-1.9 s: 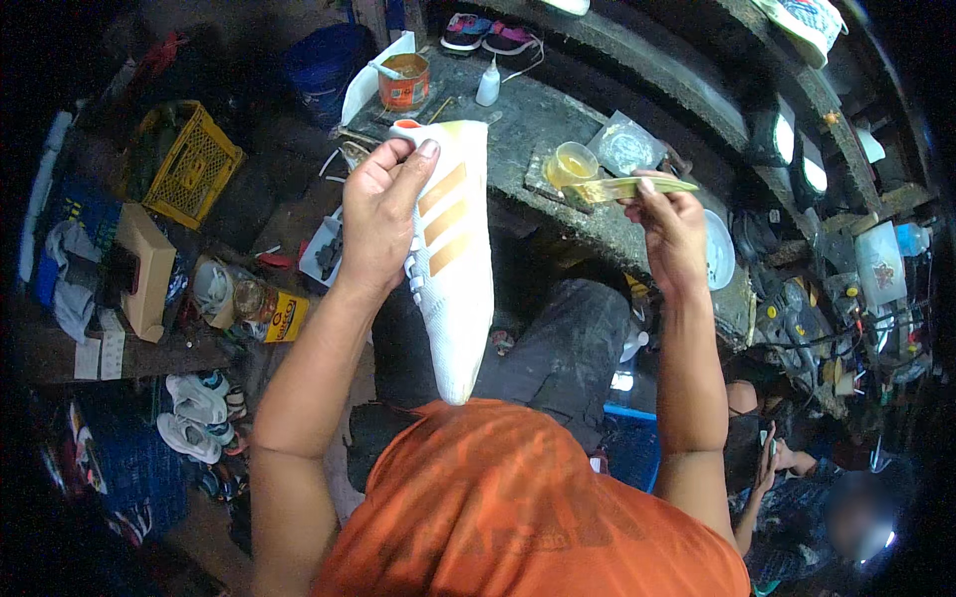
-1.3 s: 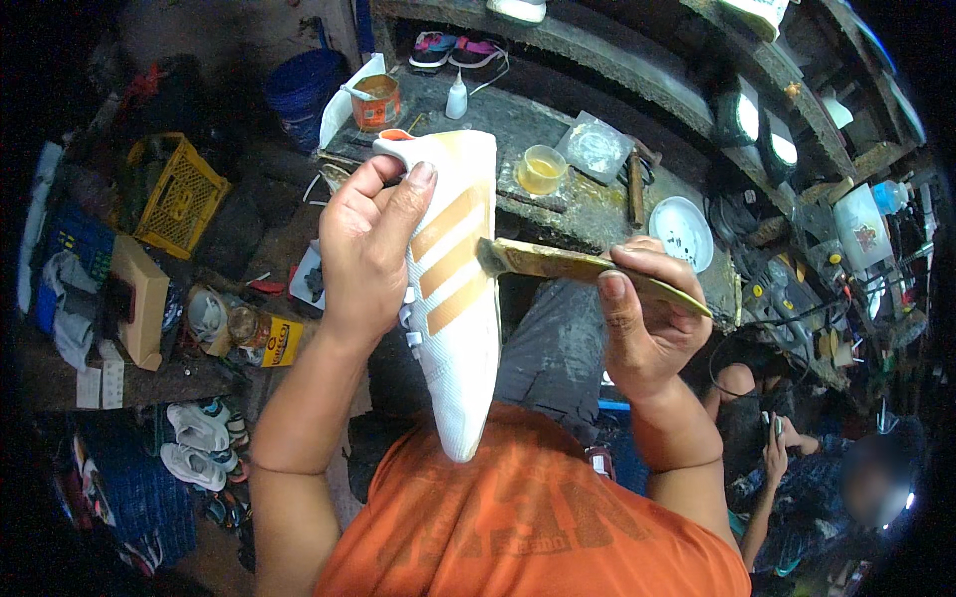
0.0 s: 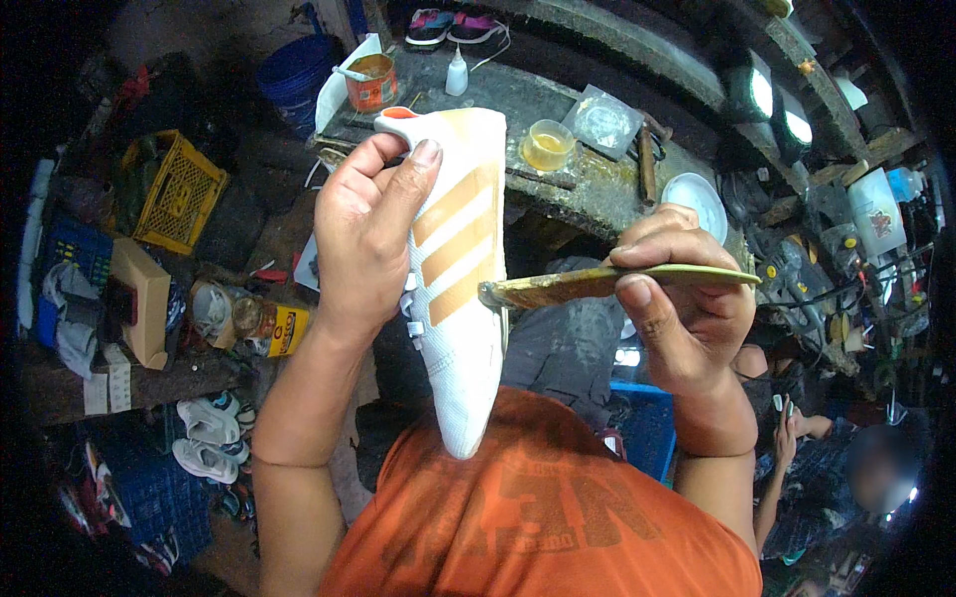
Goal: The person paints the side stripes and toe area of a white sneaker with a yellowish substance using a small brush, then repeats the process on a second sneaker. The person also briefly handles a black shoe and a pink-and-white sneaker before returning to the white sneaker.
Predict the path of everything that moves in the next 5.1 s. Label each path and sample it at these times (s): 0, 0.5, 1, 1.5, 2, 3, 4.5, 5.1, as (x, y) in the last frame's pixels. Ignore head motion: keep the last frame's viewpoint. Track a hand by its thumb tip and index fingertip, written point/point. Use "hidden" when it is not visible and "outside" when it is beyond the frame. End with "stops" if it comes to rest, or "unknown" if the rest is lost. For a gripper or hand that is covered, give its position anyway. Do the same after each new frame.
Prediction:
white shoe with orange stripes: (465, 274) (472, 271) (488, 267) (504, 264) (516, 266) (520, 248) (515, 225) (507, 225)
glue brush: (612, 279) (632, 305) (669, 325) (663, 318) (668, 347) (626, 424) (647, 410) (632, 424)
right hand: (607, 286)/(614, 256) (681, 316)/(670, 272) (695, 343)/(700, 310) (663, 324)/(668, 289) (670, 363)/(677, 327) (645, 451)/(658, 453) (635, 432)/(651, 408) (639, 436)/(636, 425)

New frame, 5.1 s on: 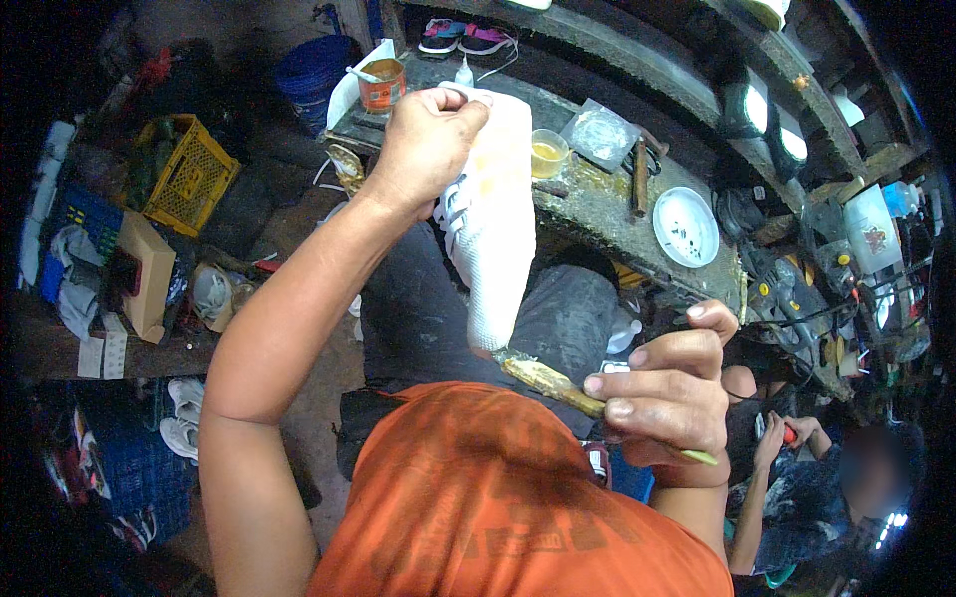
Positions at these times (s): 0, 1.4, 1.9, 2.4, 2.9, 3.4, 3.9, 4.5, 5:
white shoe with orange stripes: (494, 221) (500, 240) (498, 253) (403, 246) (378, 245) (432, 193) (380, 165) (361, 213) (400, 219)
glue brush: (597, 406) (651, 286) (663, 263) (722, 204) (590, 231) (588, 248) (598, 287) (562, 138) (575, 165)
left hand: (488, 106)/(493, 117) (494, 110)/(498, 97) (499, 131)/(498, 114) (432, 104)/(462, 117) (373, 179)/(447, 153) (394, 197)/(441, 170) (317, 207)/(390, 149) (310, 228)/(381, 212) (356, 224)/(412, 221)
right hand: (605, 420)/(601, 406) (630, 296)/(652, 269) (630, 267)/(659, 241) (762, 186)/(718, 174) (533, 268)/(512, 157) (563, 230)/(548, 190) (561, 277)/(580, 205) (562, 135)/(567, 129) (579, 148)/(578, 150)

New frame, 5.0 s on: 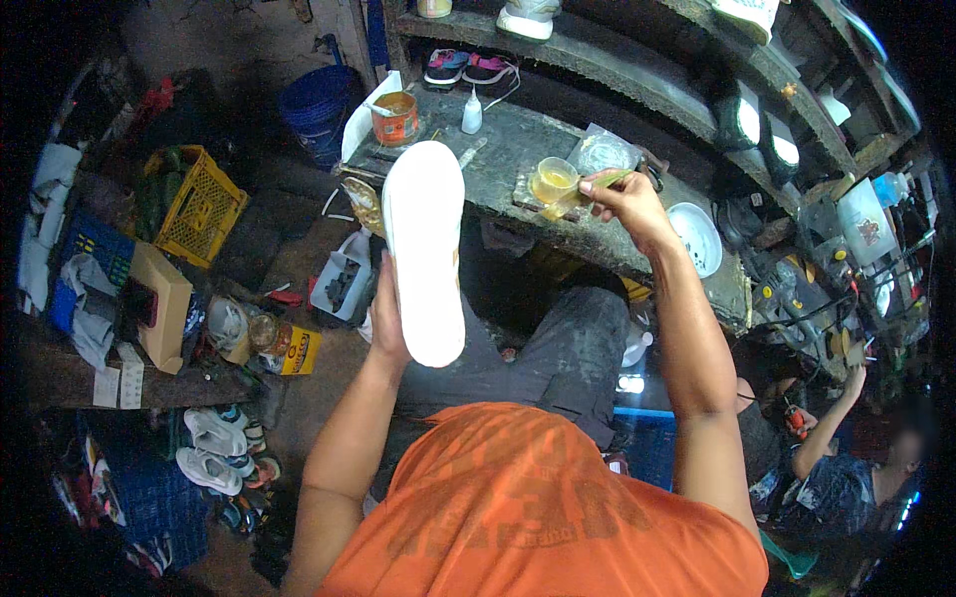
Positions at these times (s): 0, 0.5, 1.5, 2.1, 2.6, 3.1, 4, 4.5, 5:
white shoe with orange stripes: (424, 251) (453, 272) (445, 251) (463, 267) (459, 266) (399, 200) (567, 130) (566, 123) (567, 115)
glue brush: (586, 191) (558, 165) (548, 318) (534, 265) (560, 202) (597, 243) (620, 253) (640, 240) (661, 227)
left hand: (382, 256)/(435, 251) (400, 281)/(451, 268) (395, 253)/(428, 234) (404, 262)/(457, 250) (407, 266)/(453, 255) (365, 213)/(411, 192) (336, 296)/(331, 297) (353, 287)/(341, 276) (340, 297)/(335, 297)
right hand: (589, 175)/(587, 176) (557, 165)/(554, 149) (550, 329)/(547, 311) (544, 277)/(527, 255) (552, 213)/(548, 191) (611, 212)/(584, 217) (618, 240)/(628, 241) (607, 239)/(620, 241) (616, 237)/(623, 235)

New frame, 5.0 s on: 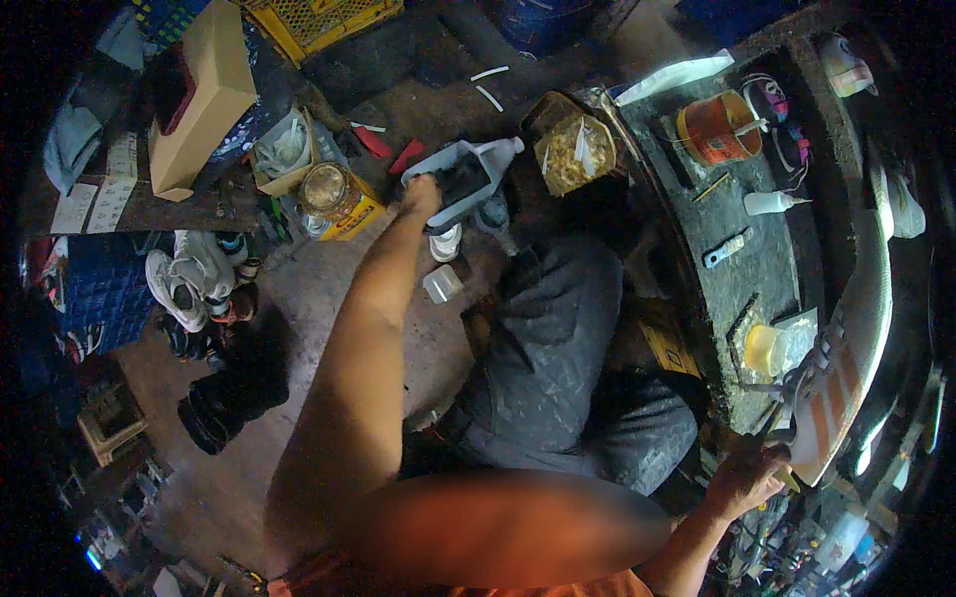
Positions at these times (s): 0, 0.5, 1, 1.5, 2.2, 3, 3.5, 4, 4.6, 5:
white shoe with orange stripes: (839, 351) (848, 407) (798, 512) (825, 486) (898, 363) (888, 371) stops
glue brush: (783, 476) (767, 501) (702, 539) (736, 518) (777, 495) (819, 464) (762, 473) (796, 367) (763, 321) (787, 375)
dark flat strips: (453, 182) (440, 171) (854, 406) (884, 314) (880, 274) (903, 303) (903, 303) hidden hidden hidden
white sneaker with black stripes: (901, 204) (901, 204) (901, 204) (901, 204) (901, 204) (901, 204) (878, 205) (666, 243) (590, 285) (658, 439)
left hand: (434, 188)/(428, 182) (418, 208)/(414, 187) (803, 380)/(834, 382) (876, 293)/(884, 287) (870, 275)/(893, 243) (897, 238)/(914, 180) (856, 234)/(864, 132) (466, 390)/(508, 303) (434, 381)/(465, 310) (498, 469)/(538, 351)
right hand: (755, 444)/(759, 443) (760, 474)/(747, 465) (720, 535)/(724, 519) (758, 505)/(760, 493) (871, 355)/(863, 363) (840, 477)/(845, 450) (794, 481)/(788, 460) (809, 402)/(809, 383) (783, 346)/(781, 343) (733, 519)/(772, 459)

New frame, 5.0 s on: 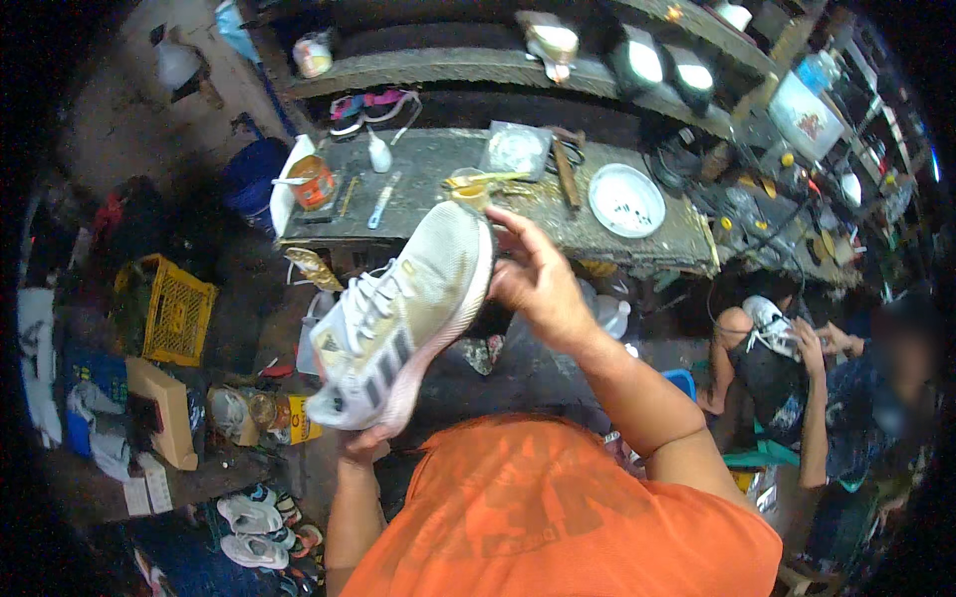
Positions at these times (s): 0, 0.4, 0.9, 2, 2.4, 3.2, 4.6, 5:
white sneaker with black stripes: (403, 321) (426, 355) (409, 366) (416, 362) (455, 315) (257, 203) hidden hidden
left hand: (367, 428)/(350, 360) (376, 368)/(355, 274) (396, 344)/(399, 313) (411, 262)/(406, 259) (419, 371)/(450, 324) (289, 341)/(238, 293) unknown
right hand: (493, 282)/(494, 221) (447, 346)/(458, 285) (428, 351)/(411, 308) (424, 285)/(422, 254) (498, 215)/(491, 196) (426, 15)/outside unknown

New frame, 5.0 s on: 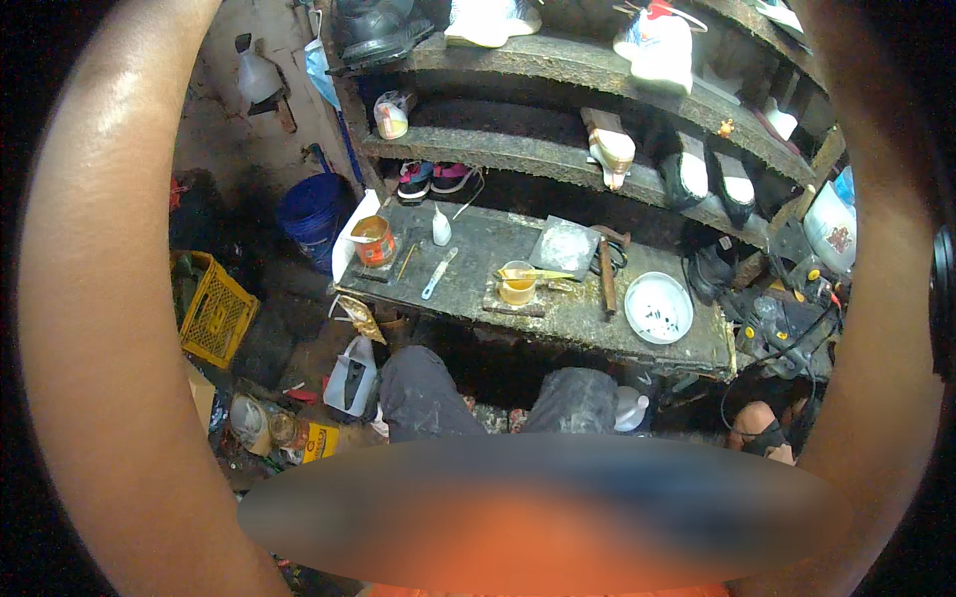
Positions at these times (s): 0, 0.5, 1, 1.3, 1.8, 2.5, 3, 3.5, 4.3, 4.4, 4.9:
black boot: (378, 30) (378, 30) (378, 30) (378, 30) (298, 180) (430, 371) (444, 374) (454, 383) (523, 410) (529, 413) (543, 418)
left hand: outside (306, 50)/(301, 31) (363, 162)/(340, 148) (382, 36)/(374, 45) (274, 271)/(271, 232) (363, 470)/(356, 418) (378, 479)/(391, 441) (411, 498)/(419, 455) (474, 524)/(451, 444) (477, 525)/(454, 445) (480, 537)/(464, 457)
right hand: outside (652, 60)/(653, 67) (554, 339)/(552, 339) (559, 374)/(557, 373) (567, 363)/(564, 364) (528, 350)/(531, 302) (519, 371)/(537, 325) (540, 355)/(538, 332) (558, 345)/(541, 328) (556, 353)/(545, 332) (560, 360)/(548, 333)

